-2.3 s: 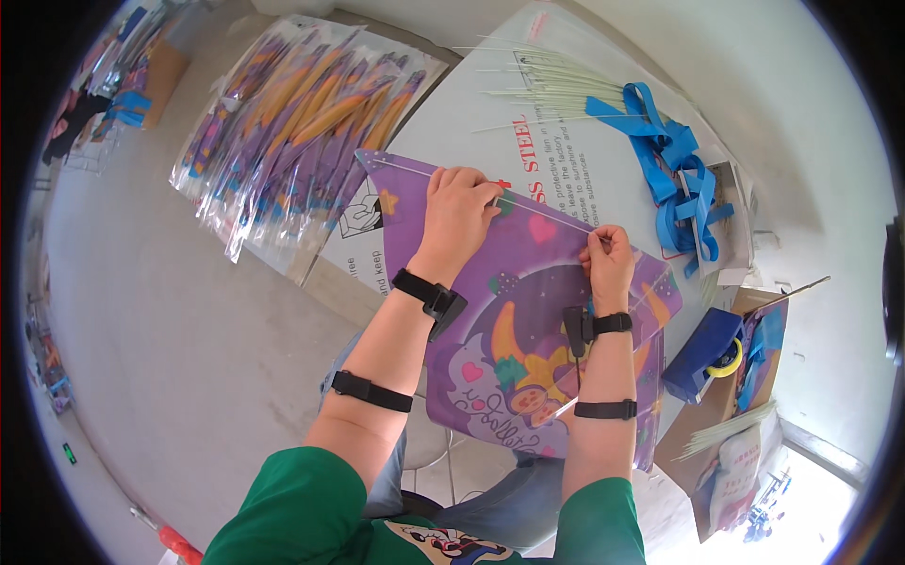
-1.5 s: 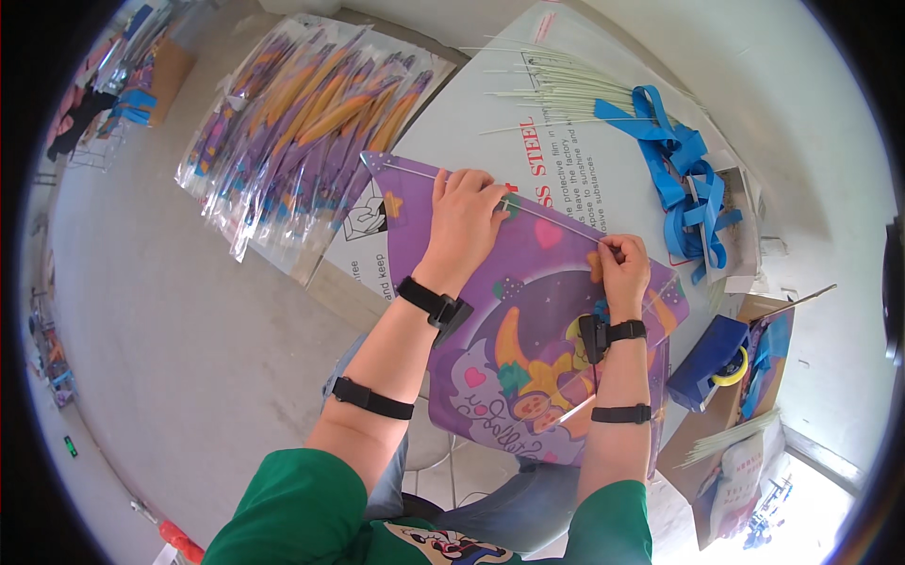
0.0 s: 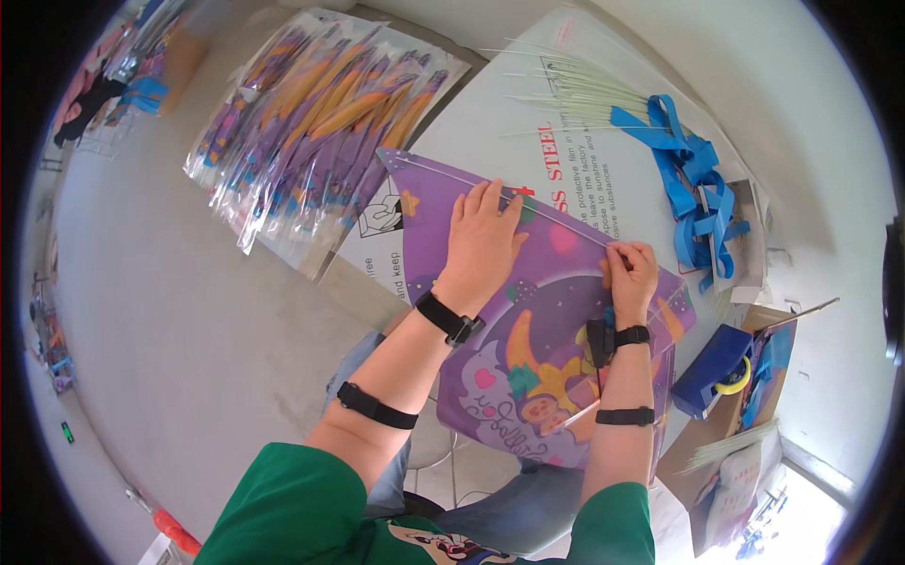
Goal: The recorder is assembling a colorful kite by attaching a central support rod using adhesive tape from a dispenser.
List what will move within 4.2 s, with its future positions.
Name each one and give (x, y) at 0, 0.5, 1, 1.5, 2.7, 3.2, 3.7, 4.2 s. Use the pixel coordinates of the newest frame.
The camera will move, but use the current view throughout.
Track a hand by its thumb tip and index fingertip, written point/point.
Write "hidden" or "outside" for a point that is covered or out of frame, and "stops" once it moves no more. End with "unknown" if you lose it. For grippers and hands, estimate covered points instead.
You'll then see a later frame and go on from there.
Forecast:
thin white kite rod: (515, 195) (515, 197) (516, 197) (513, 195) (513, 199) (510, 199) (537, 211) (536, 203)
left hand: (519, 234)/(518, 199) (506, 224)/(513, 197) (502, 220)/(518, 200) (505, 222)/(517, 201) (496, 220)/(511, 197) (493, 222)/(509, 198) (483, 221)/(496, 192) (488, 215)/(501, 191)
right hand: (611, 250)/(612, 251) (610, 253)/(614, 253) (613, 249)/(613, 252) (613, 251)/(615, 253) (612, 251)/(614, 253) (611, 253)/(614, 253) (677, 308)/(683, 299) (701, 408)/(703, 404)

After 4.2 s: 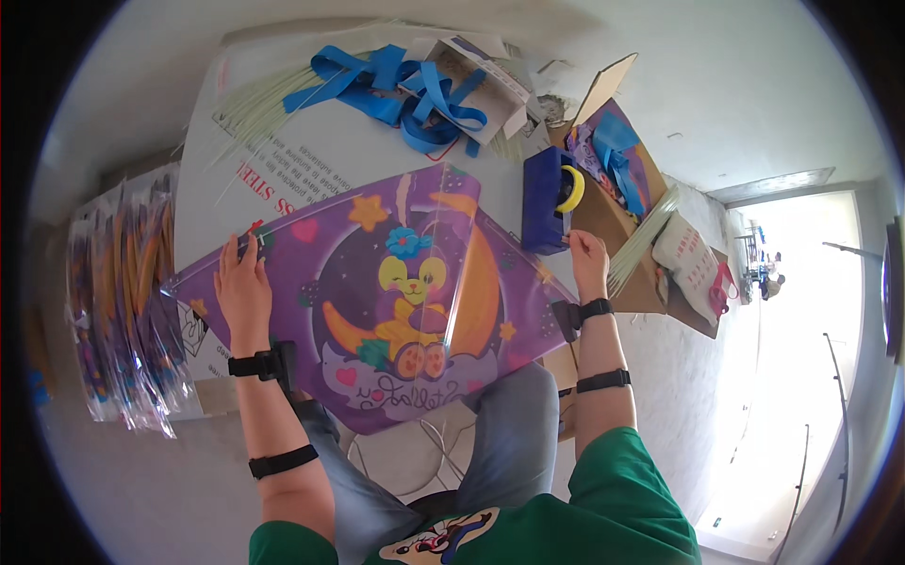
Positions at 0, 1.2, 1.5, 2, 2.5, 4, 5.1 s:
left hand: (256, 262)/(251, 238) (266, 258)/(259, 233) (268, 262)/(262, 234) (266, 263)/(262, 235) (263, 265)/(260, 236) (267, 264)/(261, 233) (276, 261)/(271, 229)
right hand: (572, 236)/(573, 232) (580, 257)/(574, 257) (517, 229)/(515, 229) (380, 165)/(376, 165) (382, 177)/(377, 177) (390, 174)/(386, 172) (400, 170)/(397, 168)

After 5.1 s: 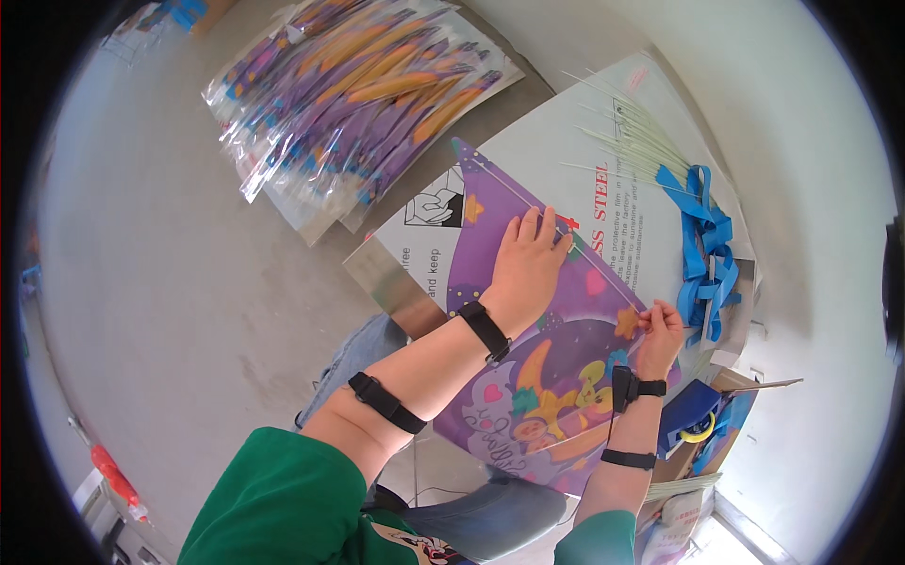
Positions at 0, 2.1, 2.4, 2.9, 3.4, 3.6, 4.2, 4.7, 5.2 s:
left hand: (545, 259)/(567, 235) (537, 231)/(551, 221) (532, 228)/(552, 225) (559, 238)/(565, 224) (559, 235)/(562, 218) (556, 238)/(557, 221) (550, 256)/(564, 234) (539, 252)/(554, 228) (541, 250)/(554, 227)
right hand: (656, 308)/(655, 302) (480, 159)/(493, 151) (482, 158)/(494, 152) (485, 169)/(506, 169) (482, 161)/(511, 164) (479, 162)/(506, 164) (613, 324)/(626, 300) (601, 321)/(622, 300) (599, 319)/(619, 299)

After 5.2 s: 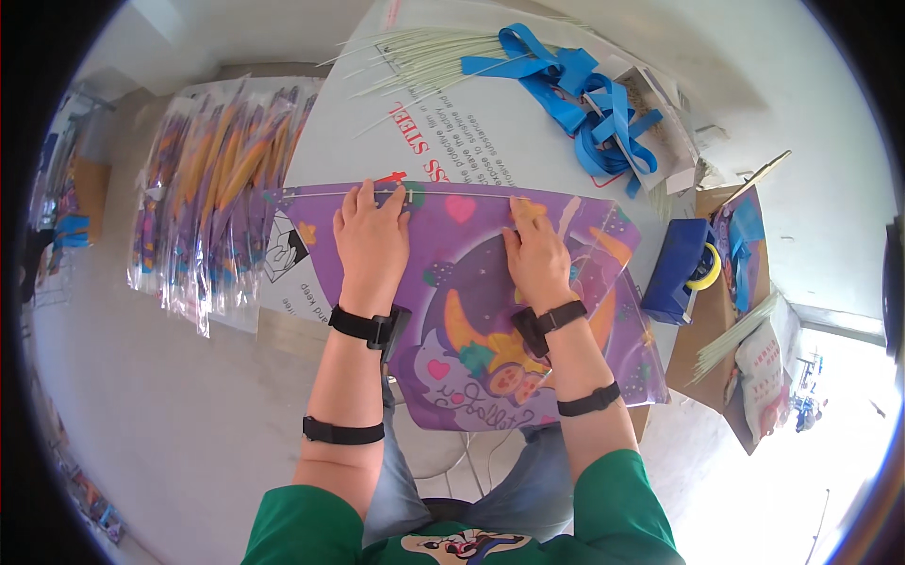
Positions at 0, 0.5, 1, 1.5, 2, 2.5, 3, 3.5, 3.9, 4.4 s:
left hand: (399, 216)/(398, 189) (397, 212)/(394, 185) (433, 215)/(433, 191) (479, 236)/(484, 203) (480, 241)/(480, 206) (468, 237)/(473, 204) stops

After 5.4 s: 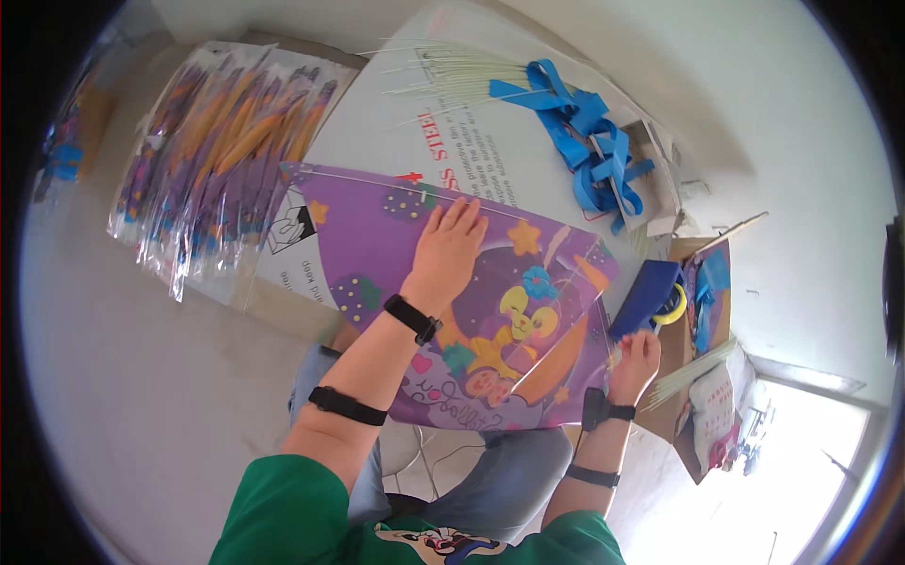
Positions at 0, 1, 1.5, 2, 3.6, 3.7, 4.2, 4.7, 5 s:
thin white kite rod: hidden hidden hidden hidden hidden hidden (456, 74) (494, 124) (576, 351)
long strip of clear tape: hidden hidden hidden hidden (653, 333) (649, 331) (652, 337) (639, 341) (624, 374)
left hand: (475, 248)/(482, 218) (476, 247)/(485, 220) (476, 247)/(485, 220) (475, 246)/(484, 219) (486, 233)/(488, 225) (472, 216)/(469, 213) (412, 116)/(399, 116) (371, 180)/(371, 177) (468, 435)/(466, 421)
right hand: (640, 334)/(638, 331) (535, 218)/(539, 205) (530, 219)/(537, 205) (532, 227)/(554, 211) (649, 344)/(647, 342) (646, 343)/(643, 341) (648, 344)/(646, 344) (638, 350)/(634, 352) (590, 409)/(585, 410)

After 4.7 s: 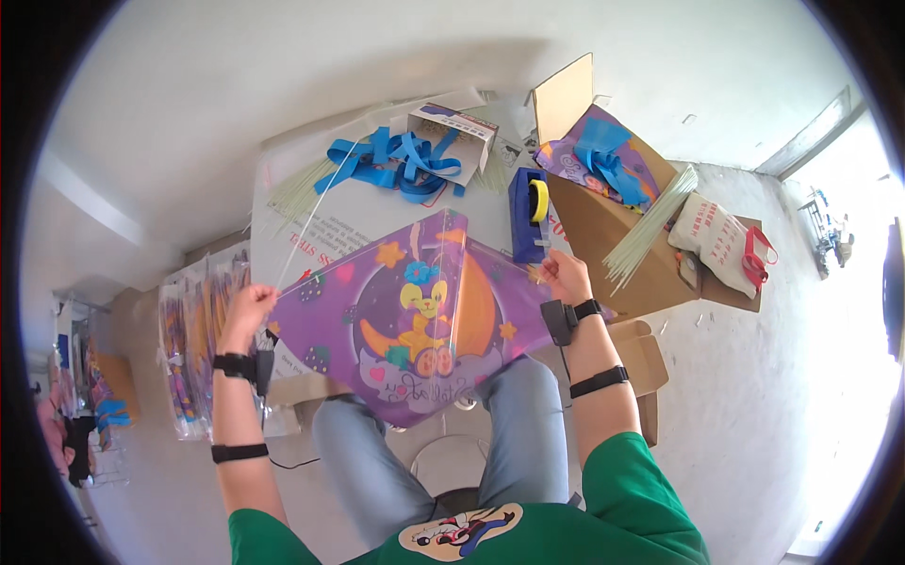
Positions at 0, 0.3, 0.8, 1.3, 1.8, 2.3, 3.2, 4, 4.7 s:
thin white kite rod: (310, 216) (425, 294) (514, 322) (531, 339) (534, 343) (535, 347) (529, 335) (267, 204) hidden
long strip of clear tape: (544, 243) (539, 277) (537, 334) (535, 350) (536, 356) (536, 361) (538, 354) (553, 340) (540, 342)
left hand: (275, 296)/(277, 294) (403, 398)/(405, 391) (510, 416)/(507, 413) (522, 412)/(520, 411) (524, 416)/(522, 412) (531, 413)/(526, 413) (527, 417)/(525, 414) (272, 275)/(274, 276) (517, 222)/(526, 205)
right hand: (551, 249)/(550, 254) (541, 325)/(539, 329) (534, 422)/(531, 426) (534, 431)/(529, 436) (532, 439)/(526, 443) (532, 446)/(527, 450) (537, 448)/(533, 451) (567, 470)/(565, 467) (561, 473)/(561, 477)

